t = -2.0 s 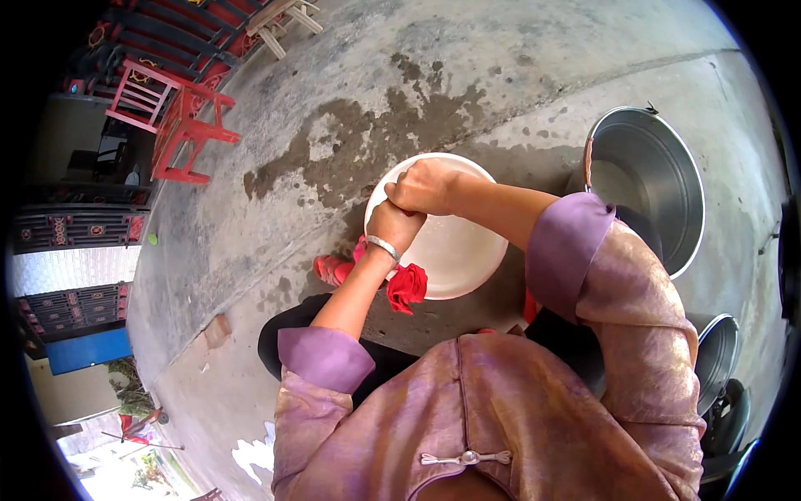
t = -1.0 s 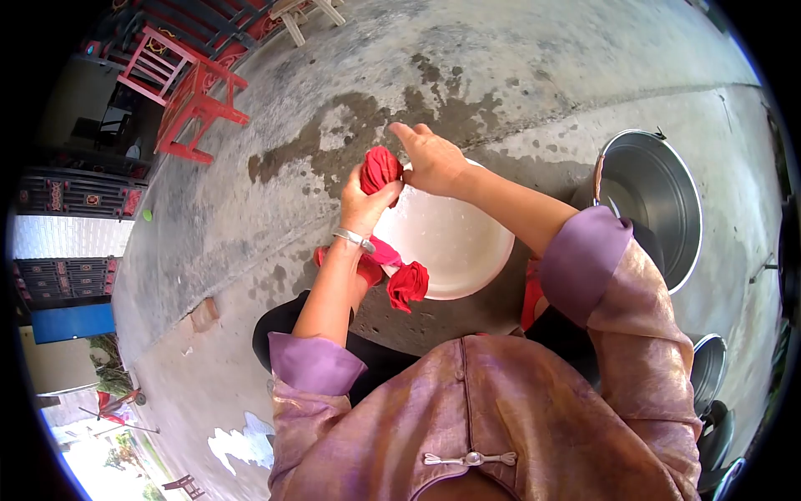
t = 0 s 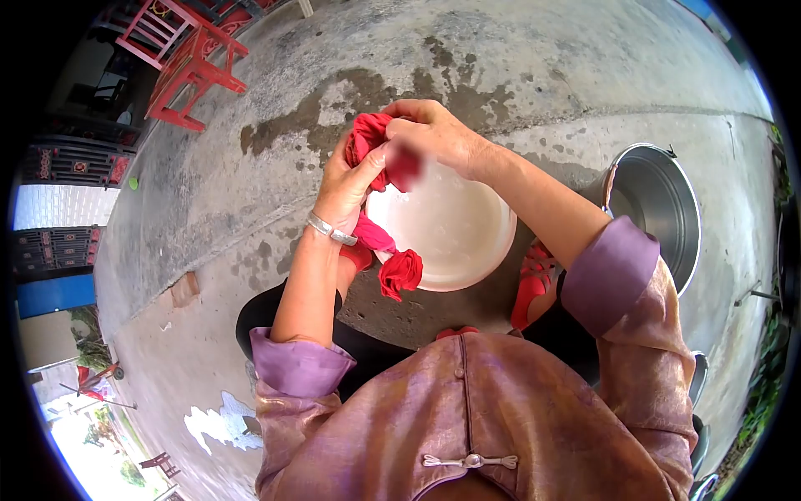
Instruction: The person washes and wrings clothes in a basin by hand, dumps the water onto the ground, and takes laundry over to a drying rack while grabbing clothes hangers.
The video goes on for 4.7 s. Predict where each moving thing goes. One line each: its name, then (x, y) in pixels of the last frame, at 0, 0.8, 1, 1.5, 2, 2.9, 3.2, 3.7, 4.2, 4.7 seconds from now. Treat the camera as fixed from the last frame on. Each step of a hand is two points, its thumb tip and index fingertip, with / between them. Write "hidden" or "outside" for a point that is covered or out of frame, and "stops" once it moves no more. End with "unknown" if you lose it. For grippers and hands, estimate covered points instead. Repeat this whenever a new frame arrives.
red cloth: (374, 144) (371, 153) (373, 157) (370, 228) (379, 240) (338, 214) (296, 209) (336, 222) (322, 202) (222, 224)
red cloth: (400, 273) (400, 273) (400, 273) (400, 273) (396, 272) (396, 290) (392, 221) (381, 218) (381, 188) (284, 171)
bright pink cloth: (373, 234) (373, 234) (373, 234) (373, 234) (373, 234) (374, 229) (353, 223) (380, 211) (355, 247) (226, 299)
left hand: (387, 149)/(382, 127) (394, 164)/(387, 138) (393, 165)/(387, 147) (377, 236)/(364, 207) (379, 253)/(374, 217) (348, 223)/(350, 215) (306, 212)/(307, 201) (337, 219)/(348, 199) (325, 197)/(351, 176) (209, 221)/(224, 164)
right hand: (391, 128)/(380, 128) (383, 150)/(375, 140) (379, 153)/(375, 138) (395, 248)/(400, 237) (406, 291)/(393, 274) (410, 292)/(405, 277) (393, 231)/(404, 223) (378, 222)/(366, 205) (366, 201)/(381, 177) (548, 112)/(531, 105)

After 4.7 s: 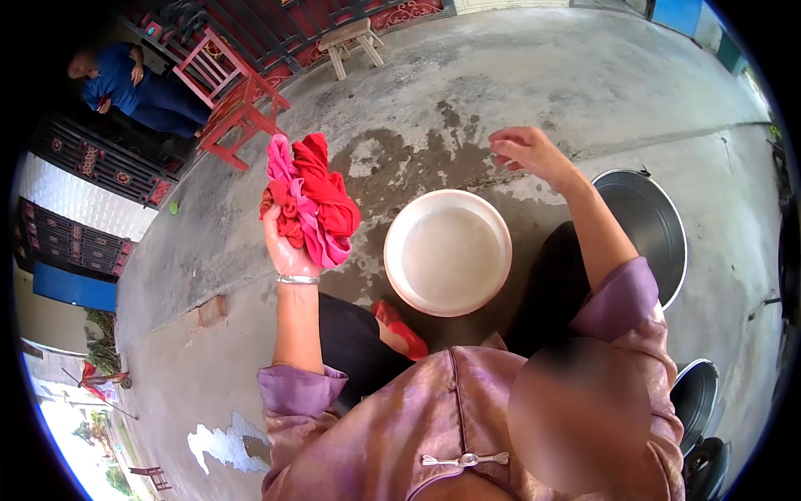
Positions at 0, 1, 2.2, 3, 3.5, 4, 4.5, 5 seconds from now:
red cloth: (283, 210) (317, 215) (338, 196) (221, 176) (201, 196) (245, 294) (462, 489) outside
red cloth: (325, 188) (359, 182) (364, 156) (239, 104) (243, 123) (279, 209) (477, 446) (571, 475)
bright pink cloth: (300, 203) (359, 166) (346, 138) (215, 64) (216, 69) (233, 174) (475, 475) (586, 495)
silver metal bucket: (638, 232) (638, 232) (614, 224) (622, 221) (638, 200) (647, 175) (637, 174) (652, 250)
left hand: (276, 204)/(289, 175) (308, 200)/(321, 180) (333, 194)/(346, 192) (223, 168)/(245, 166) (200, 183)/(225, 187) (232, 272)/(271, 278) (458, 479)/(473, 465) (563, 498)/(566, 492)
right hand: (497, 145)/(490, 144) (491, 177)/(497, 177) (575, 213)/(577, 214) (642, 210)/(645, 221) (675, 182)/(678, 197) (682, 162)/(689, 171) (657, 195)/(665, 200) (492, 224)/(502, 229)

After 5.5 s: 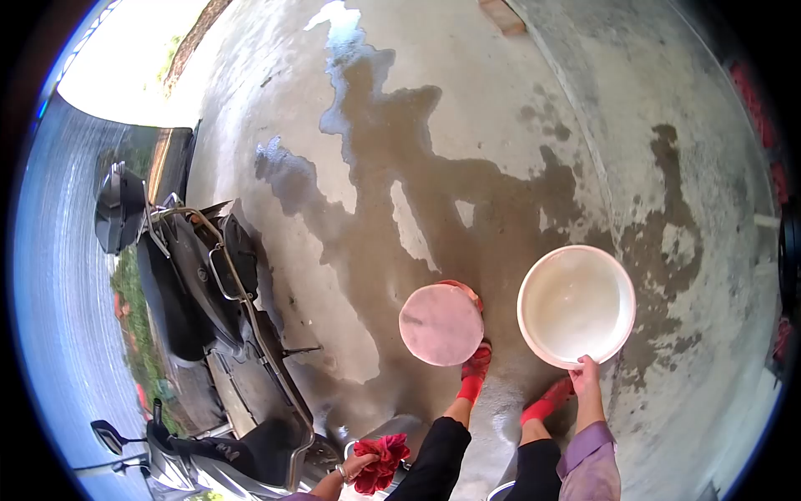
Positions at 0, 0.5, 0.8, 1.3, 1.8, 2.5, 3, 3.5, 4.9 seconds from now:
red cloth: (370, 463) (380, 482) (386, 478) (383, 470) (371, 464) (340, 394) hidden hidden hidden
red cloth: (393, 453) (413, 467) (420, 462) (419, 454) (403, 451) (366, 382) hidden hidden outside
bright pink cloth: (380, 462) (396, 477) (404, 473) (401, 468) (386, 463) (351, 391) hidden hidden hidden
white plastic basin with pink rim: (576, 307) (519, 224) (567, 216) (544, 281) (594, 373) (627, 418) outside outside hidden
left hand: (378, 457)/(382, 454) (361, 482)/(368, 474) (364, 479)/(370, 473) (357, 476)/(360, 471) (353, 471)/(355, 466) (327, 429)/(334, 419) unknown
right hand: (580, 357)/(582, 355) (550, 241)/(561, 230) (602, 240)/(631, 217) (595, 302)/(604, 289) (627, 404)/(640, 398) (632, 469)/(640, 458) outside outside unknown

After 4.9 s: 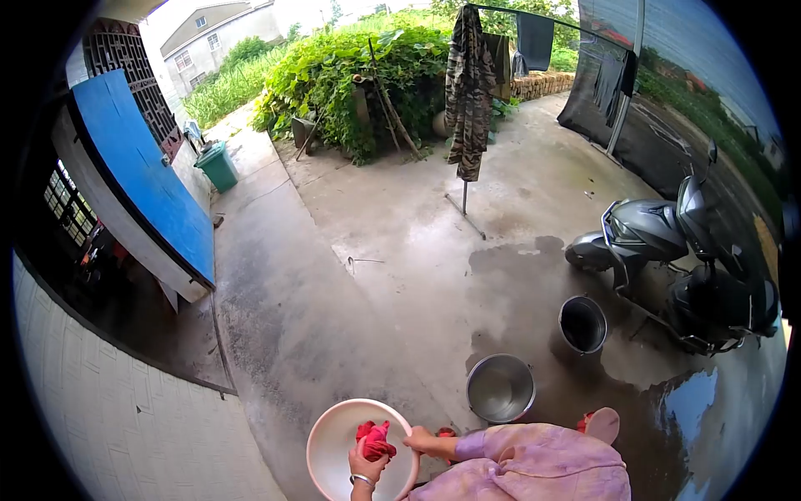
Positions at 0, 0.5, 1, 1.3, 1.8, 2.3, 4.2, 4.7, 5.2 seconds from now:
red cloth: (377, 447) (513, 216) stops
red cloth: (367, 431) (502, 212) stops
bright pink cloth: (377, 436) (507, 216) stops
white plastic basin with pink rim: (360, 453) (369, 383) (395, 362) (403, 338) (388, 285) (418, 250) hidden hidden hidden
left hand: (390, 457)/(365, 438) (331, 399)/(310, 379) (348, 380)/(352, 378) (357, 352)/(360, 349) (354, 299)/(353, 302) (391, 256)/(392, 262) unknown
right hand: (405, 439)/(406, 439) (415, 408)/(415, 406) (427, 396)/(428, 391) (436, 366)/(433, 368) (491, 376)/(487, 380) (498, 376)/(498, 379) unknown

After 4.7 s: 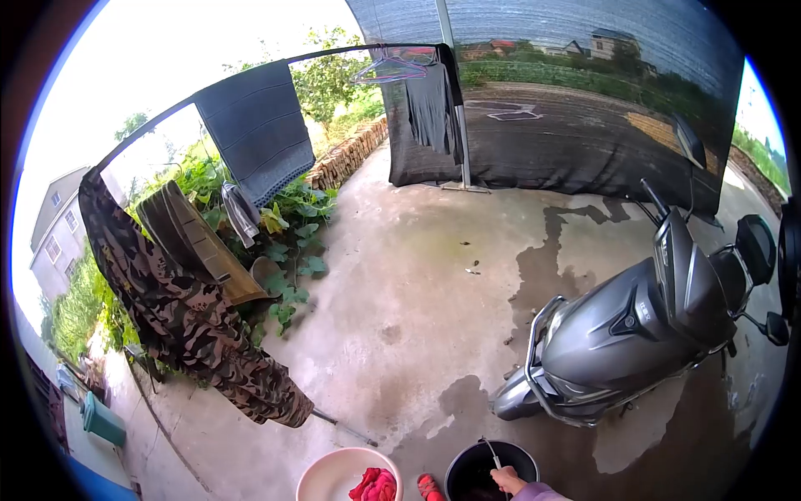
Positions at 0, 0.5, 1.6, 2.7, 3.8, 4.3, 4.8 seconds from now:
white plastic basin with pink rim: hidden hidden (381, 273) (410, 274) (411, 283) stops
black garment: hidden hidden (477, 254) (477, 254) (485, 252) (480, 196) (477, 130)

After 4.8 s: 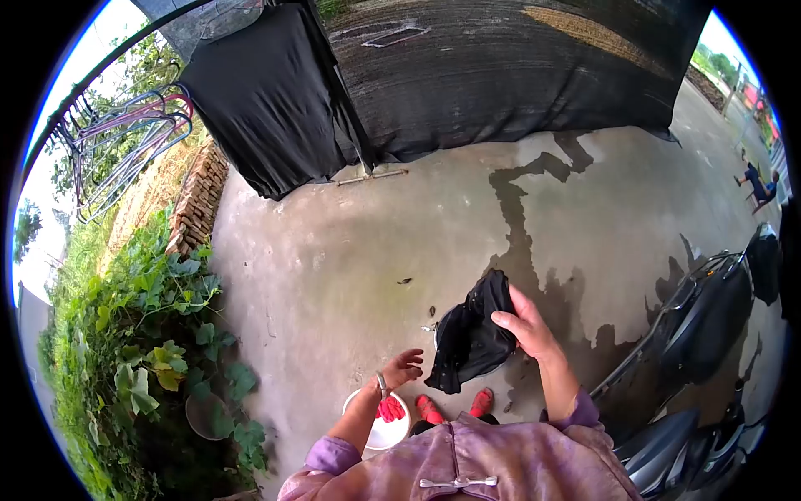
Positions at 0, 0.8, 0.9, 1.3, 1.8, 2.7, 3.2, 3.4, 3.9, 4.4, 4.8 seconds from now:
black garment: (473, 333) (559, 335) (561, 337) (542, 324) (498, 330) (344, 404) (304, 401) (314, 412) (296, 404) (236, 475) (229, 479)
left hand: (420, 368)/(422, 347) (515, 320)/(520, 308) (501, 314)/(502, 305) (464, 267)/(472, 248) (380, 251)/(393, 231) (283, 334)/(280, 319) (276, 341)/(282, 325) (296, 360)/(299, 342) (290, 392)/(305, 379) (279, 414)/(290, 395) (263, 423)/(269, 406)
right hand: (496, 312)/(490, 287) (550, 352)/(529, 297) (557, 348)/(537, 303) (545, 322)/(548, 313) (532, 275)/(530, 274) (488, 297)/(489, 304) (459, 307)/(454, 295) (457, 298)/(448, 281) (428, 284)/(425, 278) (107, 160)/(95, 126) (89, 169)/(95, 160)

